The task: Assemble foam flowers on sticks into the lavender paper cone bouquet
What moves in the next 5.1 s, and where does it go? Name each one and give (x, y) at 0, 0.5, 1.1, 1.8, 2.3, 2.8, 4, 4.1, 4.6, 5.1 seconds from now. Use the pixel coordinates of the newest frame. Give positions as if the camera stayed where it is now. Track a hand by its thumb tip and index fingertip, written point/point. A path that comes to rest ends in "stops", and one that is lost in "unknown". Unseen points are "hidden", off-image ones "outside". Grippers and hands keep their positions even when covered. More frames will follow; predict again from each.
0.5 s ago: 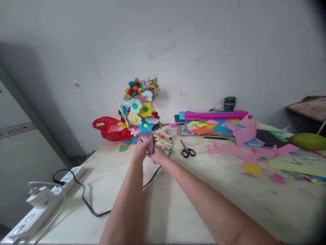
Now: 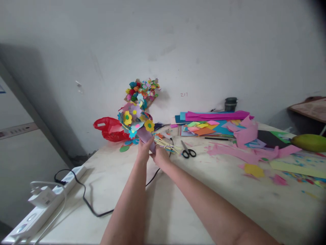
foam flower bouquet in lavender paper cone: (139, 124) (141, 123) (139, 125) (133, 125) (143, 128) (147, 126) (152, 129) stops
left hand: (155, 136)/(151, 136) (149, 139)/(150, 137) (148, 140)/(149, 140) (142, 139)/(141, 141) (147, 143)/(142, 141) (148, 142)/(144, 142) (151, 144)/(149, 147) stops
right hand: (152, 154)/(154, 149) (150, 154)/(153, 147) (150, 157)/(152, 155) (150, 162)/(145, 158) (168, 140)/(164, 136) (172, 124)/(170, 123) (166, 127)/(168, 125) (166, 126)/(168, 126) (169, 127)/(169, 123) (169, 123)/(170, 128)

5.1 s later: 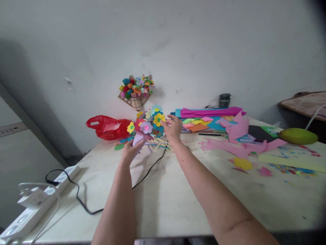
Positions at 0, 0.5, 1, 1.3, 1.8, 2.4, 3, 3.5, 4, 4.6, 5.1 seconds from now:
left hand: (145, 141)/(142, 143) (145, 141)/(142, 143) (145, 141)/(143, 143) (145, 141)/(143, 142) (145, 140)/(143, 142) (144, 140)/(143, 142) (142, 140)/(142, 142) (141, 139)/(142, 142) (141, 139)/(142, 142) (139, 137)/(140, 142) (139, 137)/(140, 142)
right hand: (162, 121)/(163, 125) (156, 122)/(158, 122) (157, 123)/(158, 120) (156, 125)/(157, 122) (157, 126)/(157, 124) (157, 128)/(157, 127) (157, 127)/(162, 131) (157, 127)/(161, 131) (156, 129)/(158, 133) (156, 127)/(157, 132) (155, 127)/(155, 127)

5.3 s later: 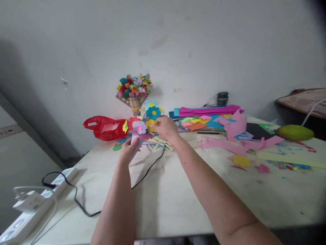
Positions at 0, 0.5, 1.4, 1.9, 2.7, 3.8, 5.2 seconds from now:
foam flower bouquet in lavender paper cone: (141, 125) (141, 124) (140, 123) (144, 123) (142, 125) (138, 127) (135, 128)
left hand: (138, 138)/(138, 141) (137, 137)/(137, 140) (136, 137)/(135, 137) (145, 140)/(137, 132) (141, 141)/(136, 134) (139, 138)/(133, 132) unknown
right hand: (151, 125)/(154, 126) (153, 128)/(155, 131) (150, 130)/(151, 132) (153, 130)/(153, 132) (149, 131)/(151, 135) (156, 149)/(154, 142) (146, 135)/(149, 142)

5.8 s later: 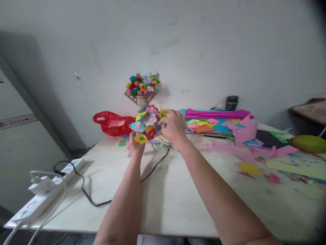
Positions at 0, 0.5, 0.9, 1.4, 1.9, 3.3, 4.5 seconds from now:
right hand: (164, 124)/(158, 125) (160, 127)/(159, 126) (161, 128)/(160, 128) (160, 128)/(160, 129) (161, 123)/(161, 127) (159, 129)/(157, 133) (161, 145)/(162, 149)

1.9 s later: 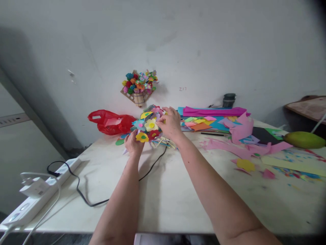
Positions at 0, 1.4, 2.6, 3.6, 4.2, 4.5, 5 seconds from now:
foam flower bouquet in lavender paper cone: (146, 125) (145, 124) (141, 122) (145, 117) (138, 117) (136, 121) (141, 119)
left hand: (142, 135)/(139, 131) (141, 136)/(135, 131) (141, 136)/(132, 133) (146, 121)/(150, 126) (149, 123)/(147, 125) (145, 126)/(145, 129) (144, 123)/(148, 127)
right hand: (158, 121)/(158, 125) (156, 127)/(154, 132) (158, 144)/(159, 147) (147, 139)/(149, 141) (151, 146)/(152, 142) (147, 149)/(150, 148) (148, 127)/(153, 126)

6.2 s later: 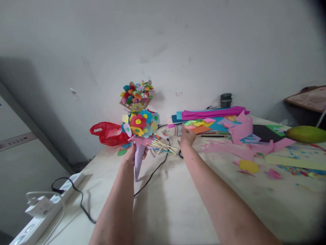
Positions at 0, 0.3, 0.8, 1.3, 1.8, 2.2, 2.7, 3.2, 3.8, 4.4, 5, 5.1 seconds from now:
foam flower bouquet in lavender paper cone: (140, 132) (143, 132) (145, 125) (143, 131) (140, 129) (137, 128) (132, 127) (128, 126) (125, 126) (121, 126) (134, 125) (134, 126)
pale yellow foam flower on lavender stick: hidden hidden hidden hidden hidden hidden hidden hidden hidden hidden (170, 117) (179, 121)
pile of colored paper sticks: (162, 146) (162, 146) (162, 146) (162, 146) (162, 146) (150, 145) (151, 144) (155, 145) (150, 144) (150, 145) stops
left hand: (133, 141)/(147, 143) (141, 142)/(146, 142) (149, 137)/(140, 136) (144, 144)/(134, 139) (144, 141)/(133, 141) (142, 142)/(131, 142) (138, 140)/(126, 140) (135, 140)/(122, 140) (131, 140)/(120, 141) (129, 140)/(120, 142) (137, 142)/(126, 140) (138, 142)/(127, 140)

